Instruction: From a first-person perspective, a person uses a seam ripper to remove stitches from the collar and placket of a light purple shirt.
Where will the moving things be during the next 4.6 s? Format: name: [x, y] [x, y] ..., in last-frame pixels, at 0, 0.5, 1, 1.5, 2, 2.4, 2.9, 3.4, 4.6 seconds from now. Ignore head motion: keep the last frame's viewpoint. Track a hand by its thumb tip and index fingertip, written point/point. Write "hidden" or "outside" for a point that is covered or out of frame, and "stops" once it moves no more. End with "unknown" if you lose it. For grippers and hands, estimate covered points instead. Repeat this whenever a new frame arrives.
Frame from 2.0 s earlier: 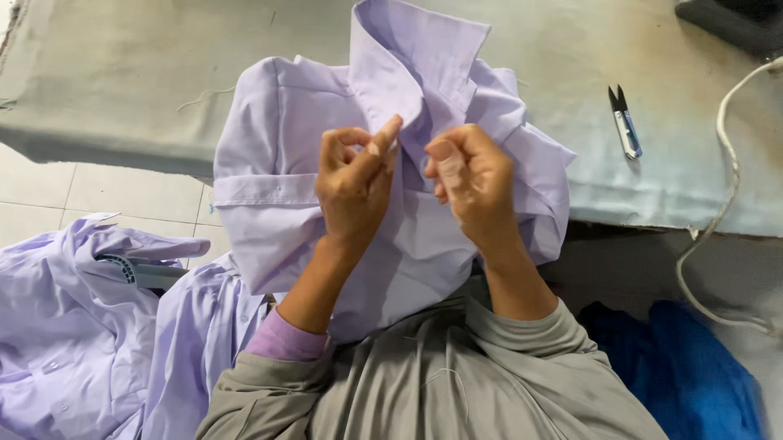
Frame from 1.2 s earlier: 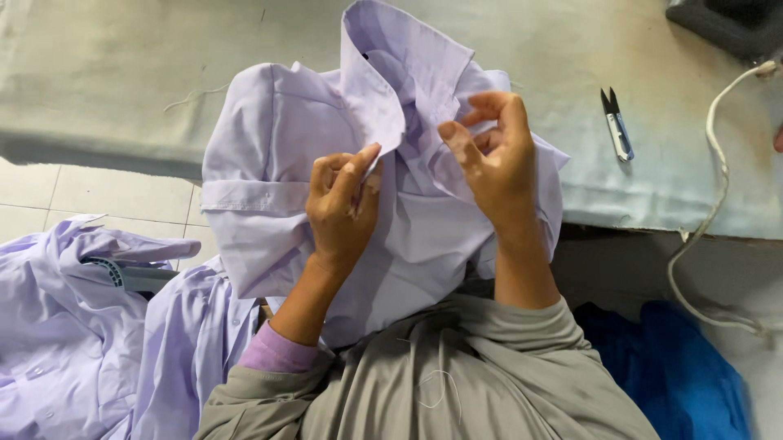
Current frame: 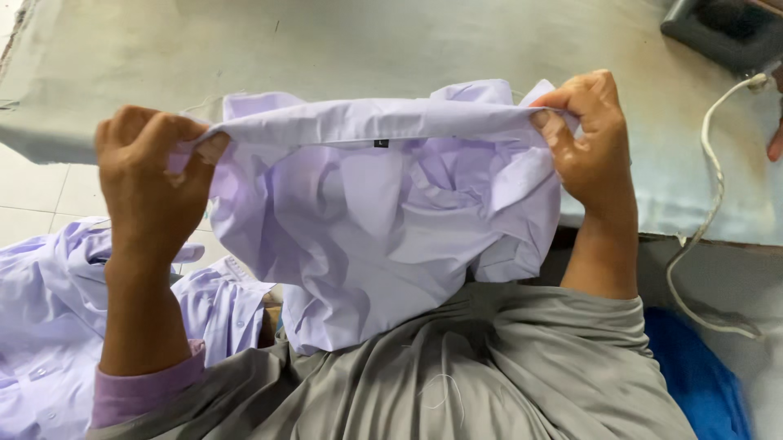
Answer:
light purple collared shirt: [382, 202] [393, 216] [405, 213] [396, 205] [388, 218] [390, 215] [394, 216] [397, 220] [371, 210]
left hand: [226, 143]/[201, 145] [440, 171]/[412, 135] [436, 138]/[440, 118] [336, 112]/[339, 118] [354, 96]/[368, 44] [360, 77]/[379, 64] [339, 82]/[370, 81] unknown
right hand: [539, 119]/[537, 113] [564, 140]/[561, 142] [453, 155]/[453, 129] [495, 147]/[495, 142] [391, 168]/[383, 146] [360, 154]/[386, 125] [373, 153]/[383, 132] [405, 170]/[396, 124] [400, 170]/[391, 134]

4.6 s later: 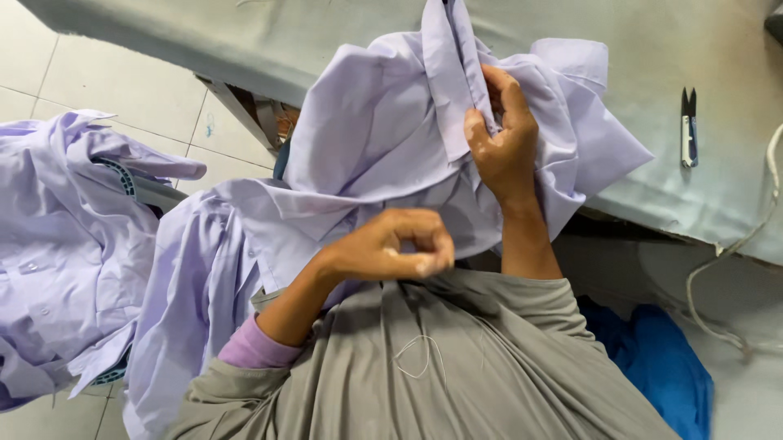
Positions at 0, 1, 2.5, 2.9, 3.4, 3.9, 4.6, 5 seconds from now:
light purple collared shirt: [434, 159] [465, 163] [460, 145] [459, 149] [457, 147] [453, 152] [446, 156] [448, 159]
left hand: [445, 257]/[441, 263] [432, 185]/[441, 188] [430, 170]/[425, 164] [447, 186]/[433, 157] [413, 217]/[422, 200] [459, 218]/[448, 212] [440, 219]/[436, 218] [439, 218]/[437, 219]
right hand: [478, 120]/[480, 76] [478, 122]/[485, 78] [479, 171]/[479, 163] [471, 174]/[503, 150] [474, 200]/[478, 198] [473, 205]/[476, 204] [447, 220]/[455, 220] [450, 218]/[453, 218]

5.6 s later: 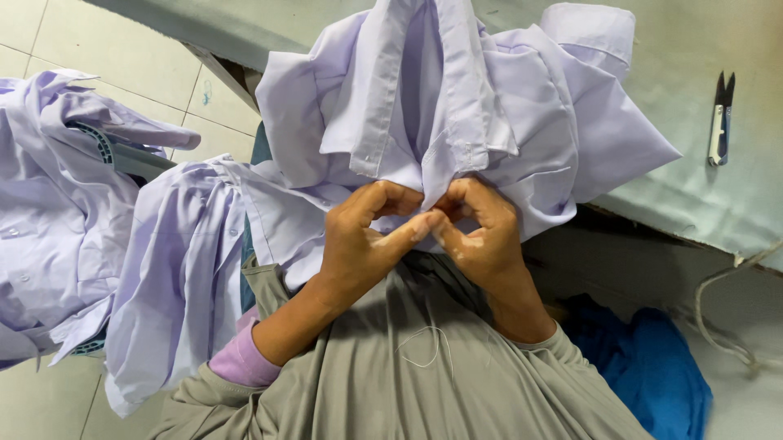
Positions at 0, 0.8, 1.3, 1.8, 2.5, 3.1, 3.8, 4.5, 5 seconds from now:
blue and white thread snips: [721, 119] [721, 119] [721, 119] [721, 119] [721, 119] [721, 119] [721, 119] [722, 144] [466, 259]
left hand: [434, 220]/[420, 205] [430, 201]/[424, 201] [446, 216]/[441, 206] [447, 220]/[431, 206] [431, 207]/[404, 226] [429, 217]/[427, 217] [432, 218]/[430, 216] [418, 215]/[412, 218] [420, 214]/[418, 213]
right hand: [425, 215]/[438, 210] [440, 218]/[448, 207] [442, 214]/[452, 196] [460, 197]/[465, 197] [358, 138]/[340, 94] [451, 191]/[453, 198] [498, 185]/[493, 193] [726, 147]/[726, 132] [469, 231]/[435, 238]

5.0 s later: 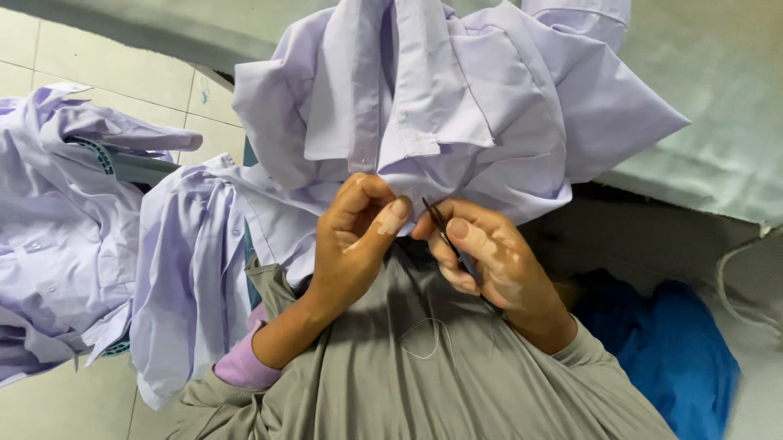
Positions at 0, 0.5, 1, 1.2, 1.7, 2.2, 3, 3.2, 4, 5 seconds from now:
light purple collared shirt: [428, 128] [427, 125] [424, 128] [425, 128] [423, 129] [426, 128] [424, 126] [424, 126] [425, 127] [432, 145]
blue and white thread snips: [458, 252] [449, 246] [448, 242] [447, 241] [468, 239] [524, 244] [488, 228] [482, 228] [477, 230] [750, 39]
left hand: [404, 210]/[403, 208] [403, 214]/[405, 208] [422, 220]/[419, 206] [421, 219]/[417, 203] [404, 208]/[386, 169] [425, 178]/[442, 166] [439, 179]/[448, 173] [439, 180]/[446, 174] [442, 190]/[445, 181] [335, 97]/[323, 67]
right hand: [457, 224]/[424, 233] [448, 223]/[423, 240] [443, 217]/[421, 235] [440, 218]/[421, 236] [418, 247]/[452, 212] [505, 221]/[512, 220] [497, 224]/[466, 230] [482, 216]/[456, 229] [479, 217]/[453, 232] [755, 33]/[766, 19]

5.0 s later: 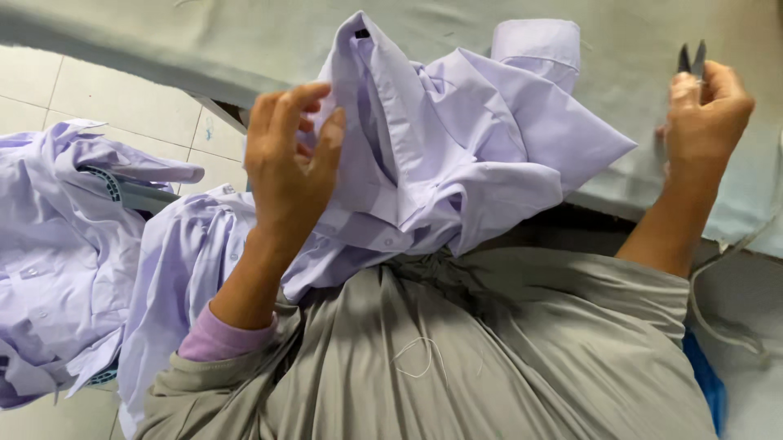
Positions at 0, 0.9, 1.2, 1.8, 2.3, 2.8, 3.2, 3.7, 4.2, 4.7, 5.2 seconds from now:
light purple collared shirt: [422, 165] [411, 126] [403, 135] [395, 140] [405, 144] [403, 144] [398, 149] [398, 148] [396, 151] [394, 153] [396, 144]
blue and white thread snips: [689, 83] [663, 87] stops
left hand: [340, 124]/[330, 99] [341, 23]/outside outside [368, 163]/[334, 138] [405, 166]/[385, 158] [401, 183]/[392, 187] [388, 195]/[383, 190] [389, 197]/[384, 194] [391, 207]/[381, 196] [384, 199]/[373, 194] [376, 198]/[364, 197]
right hand: [689, 78]/[696, 67] [565, 168]/[566, 159] [411, 166]/[428, 133] [412, 145]/[418, 145] [424, 167]/[430, 166] [405, 189]/[410, 189] [399, 194]/[402, 197] [398, 196]/[404, 198] [399, 204]/[400, 199] [400, 200]/[403, 203] [390, 204]/[392, 209]

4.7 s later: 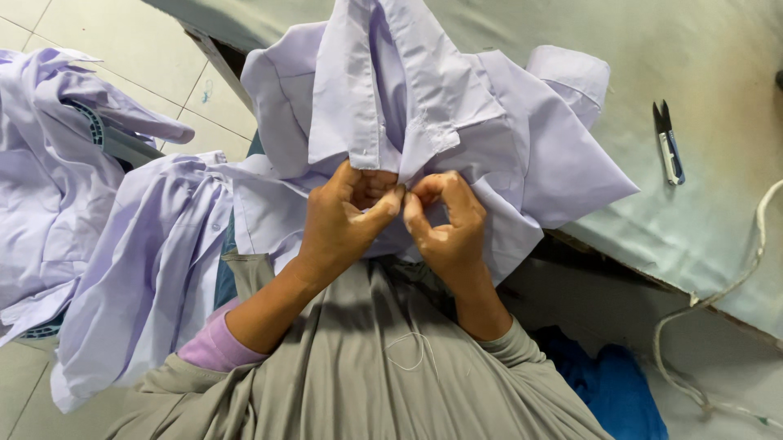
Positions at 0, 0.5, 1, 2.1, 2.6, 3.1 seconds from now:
light purple collared shirt: [418, 150] [422, 142] [424, 147] [426, 161] [441, 181] [420, 196]
left hand: [399, 194]/[389, 187] [389, 193]/[376, 189] [408, 195]/[386, 190] [307, 142]/[263, 105] [401, 96]/[414, 16] [243, 133]/[291, 95]
right hand: [415, 198]/[418, 202] [405, 201]/[407, 206] [412, 204]/[417, 193] [481, 147]/[487, 136] [519, 163]/[541, 119] [492, 187]/[465, 144]

